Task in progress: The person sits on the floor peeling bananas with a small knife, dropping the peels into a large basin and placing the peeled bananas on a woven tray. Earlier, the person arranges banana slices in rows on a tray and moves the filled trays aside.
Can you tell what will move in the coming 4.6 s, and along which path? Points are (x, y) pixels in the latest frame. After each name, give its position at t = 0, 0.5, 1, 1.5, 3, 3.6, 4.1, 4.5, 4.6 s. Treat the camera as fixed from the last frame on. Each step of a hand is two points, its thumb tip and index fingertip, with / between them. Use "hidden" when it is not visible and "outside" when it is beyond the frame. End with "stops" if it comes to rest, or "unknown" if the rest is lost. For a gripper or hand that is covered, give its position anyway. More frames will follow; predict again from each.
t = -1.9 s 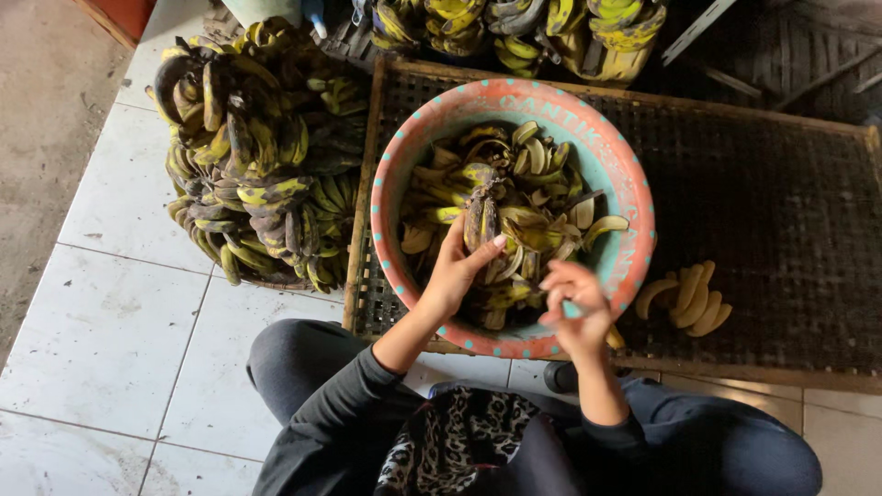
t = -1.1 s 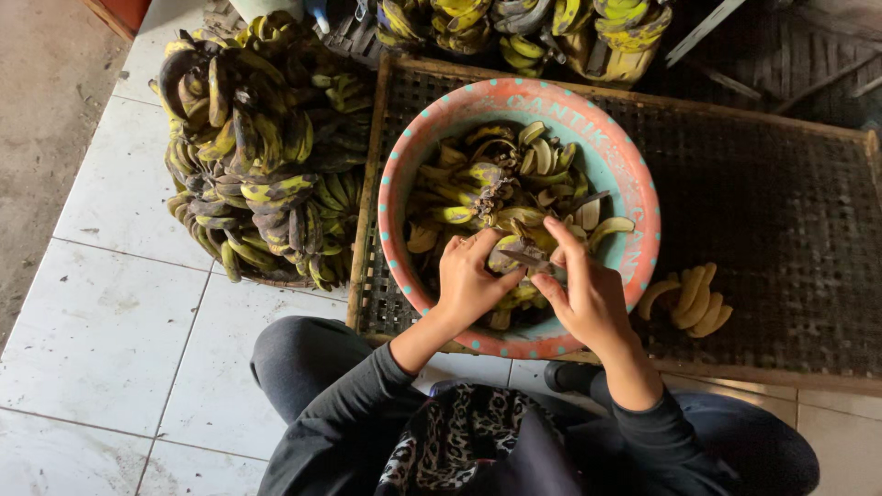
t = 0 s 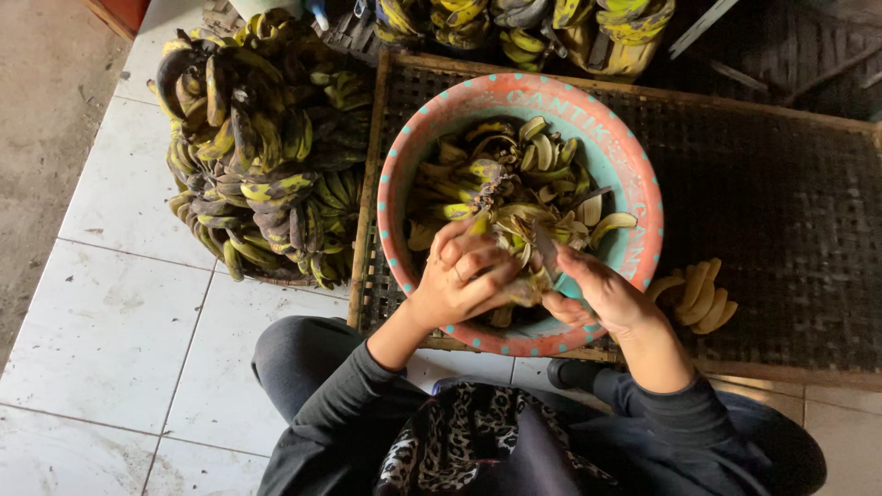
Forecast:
small knife with turquoise handle: (554, 267) (616, 206) (517, 227) (539, 215) (737, 168) (543, 212) (562, 224) (690, 222) (749, 241)
thick double banana: (504, 269) (450, 227) (474, 237) (474, 252) (485, 261) (482, 243) (457, 220) (652, 212) (714, 232)
left hand: (510, 290)/(510, 268) (441, 255)/(407, 201) (470, 235)/(468, 223) (456, 227)/(471, 214) (508, 263)/(511, 231) (503, 240)/(503, 224) (420, 193)/(451, 184) (474, 217)/(461, 178) (472, 228)/(461, 200)
right hand: (562, 259)/(528, 260) (623, 179)/(603, 216) (479, 237)/(484, 208) (507, 223)/(501, 222) (681, 151)/(679, 155) (504, 220)/(502, 218) (529, 218)/(552, 188) (645, 229)/(658, 237) (705, 237)/(716, 255)

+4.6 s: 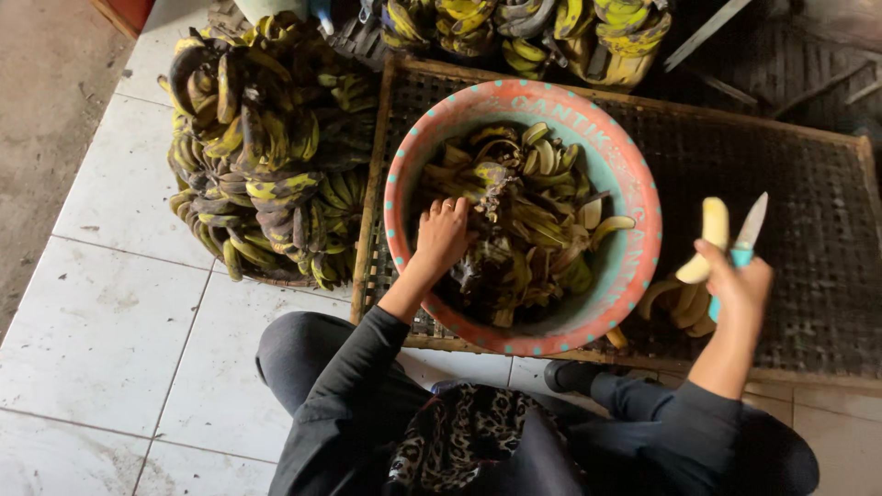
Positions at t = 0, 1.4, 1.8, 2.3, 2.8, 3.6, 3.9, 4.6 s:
small knife with turquoise handle: (743, 248) (482, 254) (515, 239) (551, 223) (559, 240) (605, 239) (553, 225) (631, 232)
thick double banana: (710, 238) (725, 286) stops
slim yellow-green banana: (463, 213) (468, 231) (494, 246) (505, 230) (454, 215) (439, 221) (501, 253) (441, 222)
left hand: (474, 231)/(463, 204) (449, 212)/(471, 208) (499, 235)/(514, 222) (507, 234)/(508, 230) (439, 202)/(460, 201) (413, 203)/(431, 202) (496, 228)/(501, 229) (425, 210)/(427, 202)
right hand: (700, 244)/(711, 261) (485, 263)/(493, 239) (618, 184)/(625, 173) (513, 229)/(516, 215) (525, 233)/(525, 229) (559, 233)/(574, 214) (523, 227)/(520, 216) (585, 213)/(587, 206)

